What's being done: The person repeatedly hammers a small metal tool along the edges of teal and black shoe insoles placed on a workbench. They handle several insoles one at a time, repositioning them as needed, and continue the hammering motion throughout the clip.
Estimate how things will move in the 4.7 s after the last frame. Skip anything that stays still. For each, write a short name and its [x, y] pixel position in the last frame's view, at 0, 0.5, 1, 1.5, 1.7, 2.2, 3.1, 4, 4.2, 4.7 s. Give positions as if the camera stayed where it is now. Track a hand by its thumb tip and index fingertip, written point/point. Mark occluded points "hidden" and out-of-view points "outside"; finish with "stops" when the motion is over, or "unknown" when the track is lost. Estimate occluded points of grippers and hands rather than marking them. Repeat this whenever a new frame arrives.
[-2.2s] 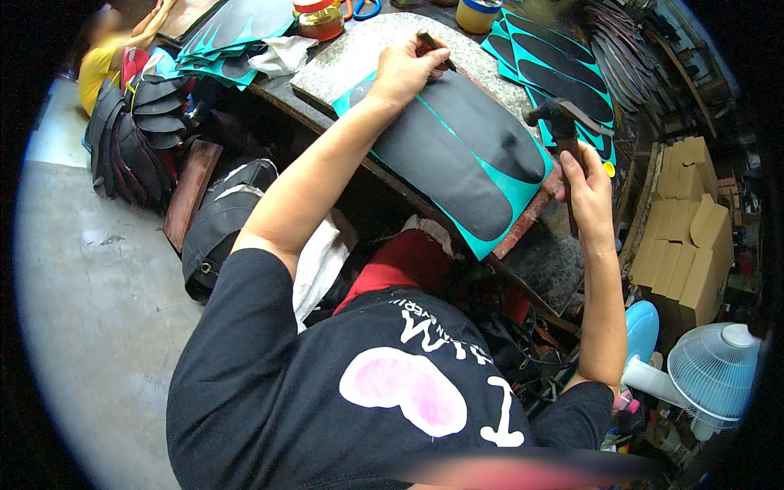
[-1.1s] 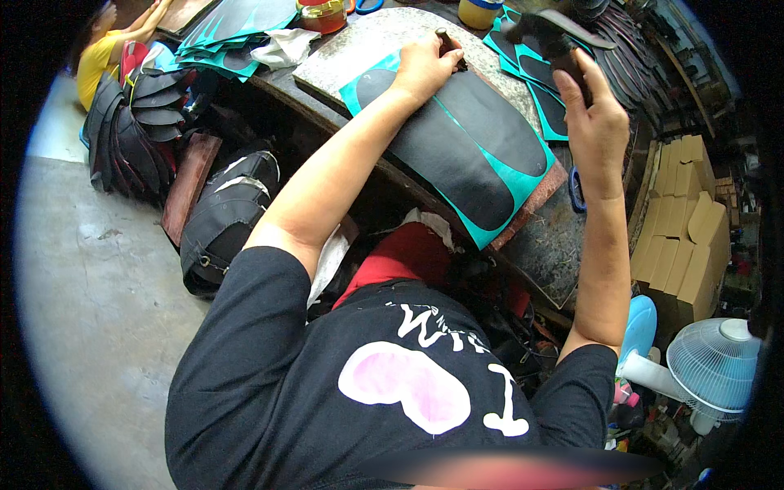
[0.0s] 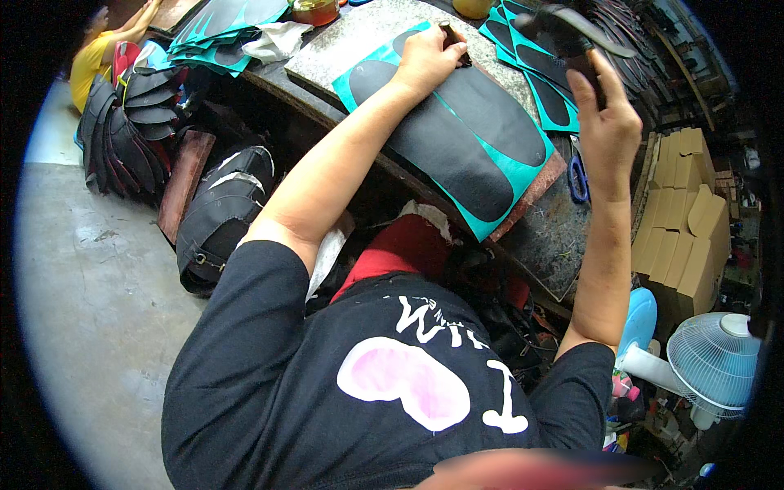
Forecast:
black claw hammer: [576, 47] [580, 57] [588, 68] [583, 73] [623, 66] [552, 103] [553, 104] [564, 47] [545, 47] [601, 38]
small metal punch: [456, 43] [459, 46] [466, 50] [470, 50] [489, 55] [486, 56] [432, 34] [449, 39] [480, 48] [452, 41]
left hand: [462, 43]/[460, 40] [468, 46]/[465, 44] [478, 51]/[476, 48] [482, 52]/[482, 51] [497, 71]/[492, 62] [491, 56]/[493, 62] [444, 33]/[443, 34] [459, 42]/[455, 40] [476, 53]/[470, 45] [464, 40]/[463, 39]
right hand: [569, 77]/[586, 55] [578, 85]/[595, 64] [585, 98]/[603, 75] [581, 101]/[596, 78] [597, 97]/[615, 75] [554, 124]/[565, 112] [553, 122]/[567, 109] [562, 81]/[577, 58] [549, 73]/[568, 50] [595, 74]/[610, 51]

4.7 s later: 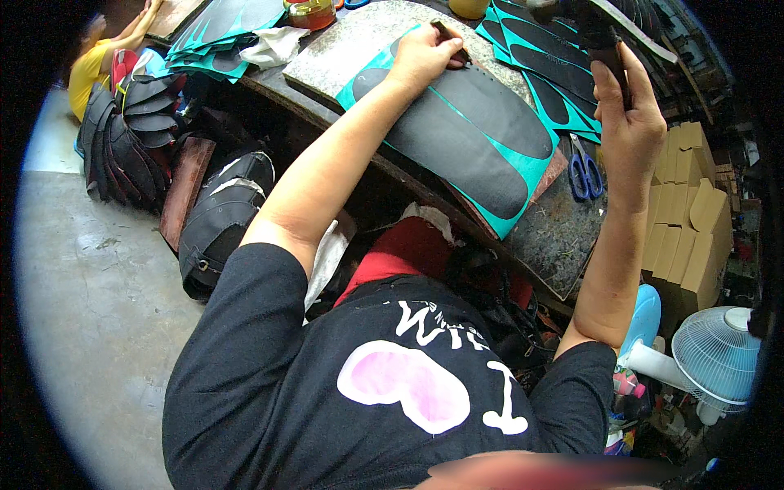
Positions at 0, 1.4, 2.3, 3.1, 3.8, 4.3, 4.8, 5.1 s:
black claw hammer: [598, 34] [607, 50] [577, 36] [538, 65] [560, 71] [551, 73] [577, 43] [540, 64]
small metal punch: [450, 42] [475, 51] [440, 37] [483, 55] [461, 44] [456, 33] [443, 39] [470, 45]
left hand: [461, 41]/[460, 40] [485, 59]/[482, 52] [454, 42]/[450, 39] [481, 58]/[476, 50] [480, 51]/[475, 48] [471, 37]/[465, 34] [458, 44]/[449, 45] [468, 49]/[464, 45]
right hand: [592, 71]/[607, 47] [598, 88]/[613, 65] [574, 70]/[587, 46] [547, 78]/[565, 54] [561, 89]/[574, 73] [551, 96]/[566, 79] [576, 77]/[590, 53] [539, 84]/[552, 68]

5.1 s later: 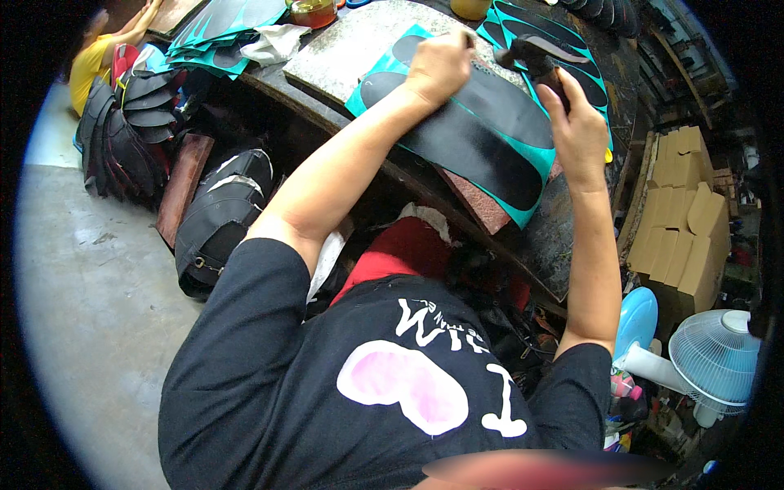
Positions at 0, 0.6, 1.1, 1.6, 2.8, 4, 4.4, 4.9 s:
black claw hammer: [540, 65] [551, 66] [543, 69] [604, 42] [605, 45] [557, 123] [556, 121] [540, 132]
small metal punch: [470, 45] [461, 44] [475, 46] [459, 42] [457, 42] [380, 35] [352, 86] [363, 29]
teal and black insole sheet: [461, 121] [461, 121] [461, 121] [461, 121] [461, 121] [464, 100] [454, 119] [450, 85]
left hand: [468, 49]/[464, 45] [471, 46]/[467, 45] [479, 53]/[470, 46] [467, 51]/[463, 43] [470, 47]/[461, 43] [394, 31]/[393, 31] [365, 77]/[365, 77] [378, 30]/[372, 27]
right hand: [538, 84]/[552, 69] [550, 85]/[566, 69] [543, 88]/[558, 72] [587, 75]/[605, 51] [593, 81]/[607, 55] [558, 140]/[568, 131] [558, 136]/[567, 126] [545, 149]/[555, 129]

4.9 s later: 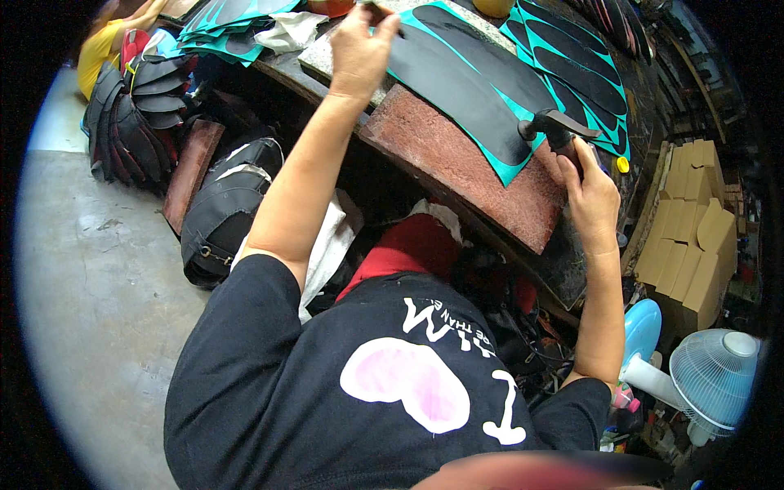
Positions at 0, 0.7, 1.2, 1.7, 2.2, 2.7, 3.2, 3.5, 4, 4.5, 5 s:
black claw hammer: [560, 137] [616, 51] [575, 73] [570, 80] [574, 98] [572, 102] [581, 118] [639, 113] [570, 118] [564, 75] [584, 85]
small metal punch: [383, 20] [452, 42] [460, 46] [457, 48] [469, 55] [480, 62] [494, 70] [499, 76] [453, 39] [493, 58] [495, 64]
left hand: [399, 21]/[393, 18] [466, 46]/[459, 44] [470, 47]/[466, 47] [477, 51]/[471, 49] [488, 63]/[484, 57] [496, 71]/[489, 65] [505, 82]/[500, 74] [508, 90]/[501, 78] [466, 44]/[461, 41] [492, 68]/[488, 56] [497, 72]/[492, 63]
right hand: [564, 156]/[575, 136] [606, 96]/[614, 67] [574, 101]/[590, 80] [566, 104]/[585, 82] [570, 115]/[586, 95] [570, 120]/[588, 100] [574, 136]/[594, 114] [610, 142]/[632, 121] [570, 138]/[586, 117] [569, 106]/[590, 82] [572, 109]/[593, 87]

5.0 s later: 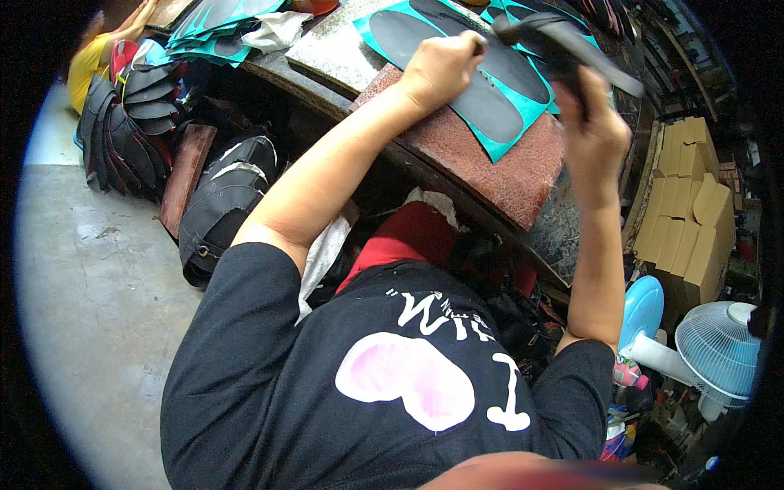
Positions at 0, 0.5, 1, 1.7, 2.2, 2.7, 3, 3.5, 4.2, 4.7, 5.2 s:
black claw hammer: [564, 59] [599, 68] [634, 79] [561, 90] [568, 68] [568, 66] [549, 64] [551, 71] [566, 88] [608, 43] [615, 60]
small metal punch: [478, 49] [477, 50] [477, 50] [503, 70] [445, 36] [451, 38] [487, 54] [490, 57] [448, 30] [455, 39] [459, 42]
left hand: [480, 56]/[474, 47] [484, 60]/[479, 48] [488, 61]/[482, 53] [497, 75]/[491, 65] [458, 42]/[453, 39] [463, 39]/[461, 38] [487, 62]/[481, 51] [488, 63]/[484, 51] [469, 36]/[462, 33] [468, 47]/[461, 40] [473, 51]/[467, 44]
right hand: [554, 82]/[573, 60] [573, 97]/[591, 73] [599, 107]/[621, 85] [555, 115]/[569, 96] [571, 94]/[584, 72] [569, 92]/[585, 70] [555, 88]/[574, 67] [561, 97]/[581, 75] [566, 111]/[579, 92] [588, 81]/[604, 58] [601, 96]/[618, 75]

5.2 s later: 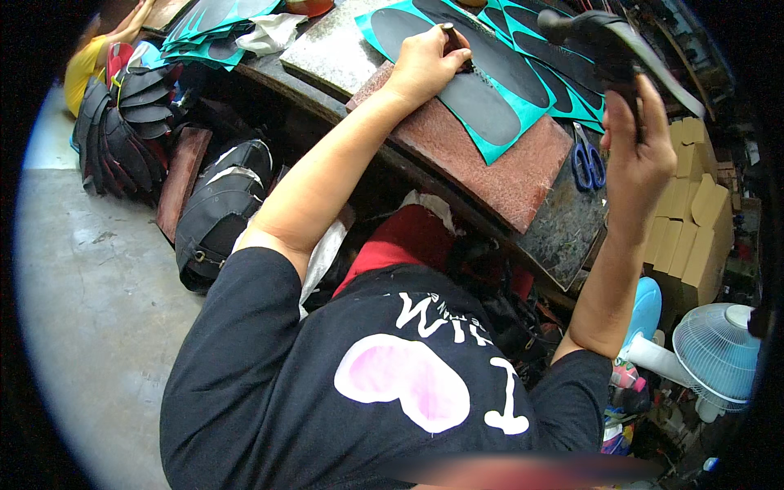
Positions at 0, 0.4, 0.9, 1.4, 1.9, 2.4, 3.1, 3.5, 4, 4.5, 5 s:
black claw hammer: [615, 64] [572, 75] [568, 90] [632, 53] [605, 69] [561, 92] [555, 104] [524, 157] [524, 160] stops
small metal punch: [456, 44] [451, 44] [462, 47] [449, 41] [453, 44] [432, 34] [453, 47] [366, 11] outside hidden hidden
teal and black insole sheet: [459, 71] [459, 71] [459, 71] [459, 71] [459, 71] [459, 71] [459, 71] [464, 69] outside [558, 40] [558, 40]
teal and black insole sheet: [227, 9] [227, 9] [227, 9] [227, 9] [227, 9] [227, 9] [227, 9] [227, 9] [227, 9] [227, 9] outside
left hand: [469, 52]/[463, 46] [467, 48]/[463, 43] [476, 51]/[468, 43] [463, 49]/[456, 43] [467, 51]/[462, 46] [451, 35]/[448, 34] [461, 43]/[457, 38] [386, 7]/[381, 5] outside outside outside
right hand: [600, 100]/[618, 78] [572, 100]/[589, 81] [567, 111]/[582, 94] [604, 90]/[618, 66] [598, 101]/[614, 79] [560, 116]/[577, 95] [550, 126]/[562, 103] [546, 187]/[541, 150] [546, 188]/[539, 148] [555, 188]/[546, 143] [555, 188]/[546, 143]

